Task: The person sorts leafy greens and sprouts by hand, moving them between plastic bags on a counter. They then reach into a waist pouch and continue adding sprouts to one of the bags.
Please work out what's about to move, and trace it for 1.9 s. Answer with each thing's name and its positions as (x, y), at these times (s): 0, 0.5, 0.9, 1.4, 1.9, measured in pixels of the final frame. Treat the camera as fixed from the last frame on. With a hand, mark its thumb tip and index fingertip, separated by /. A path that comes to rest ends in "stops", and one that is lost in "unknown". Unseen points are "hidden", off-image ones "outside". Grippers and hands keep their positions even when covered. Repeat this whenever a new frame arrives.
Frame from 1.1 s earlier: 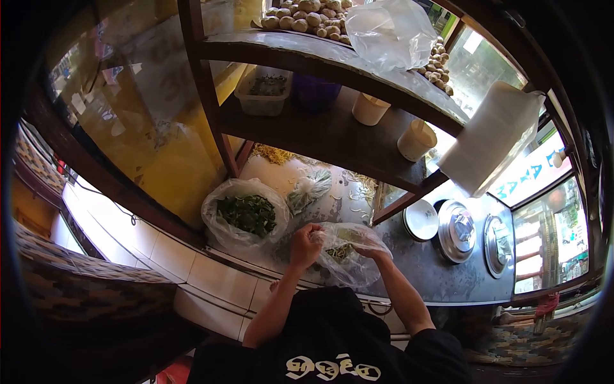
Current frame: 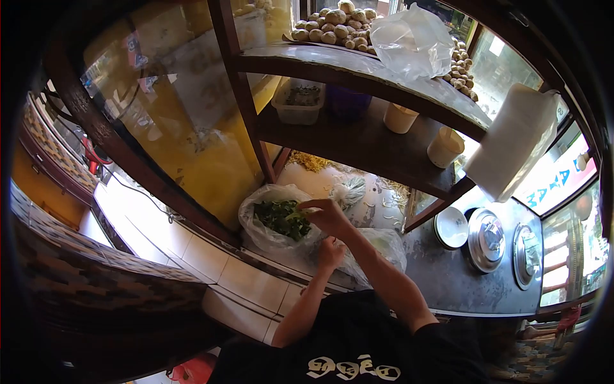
small bunch of leafy greens: hidden hidden (350, 249) (338, 236) (318, 215)
left hand: (342, 245)/(340, 241) (336, 239)/(338, 233) (327, 234)/(328, 229) (326, 242)/(326, 236) (322, 240)/(320, 239)
right hand: (308, 212)/(305, 206) (365, 251)/(360, 251) (358, 248)/(356, 242) (359, 242)/(356, 236) (316, 219)/(312, 210)

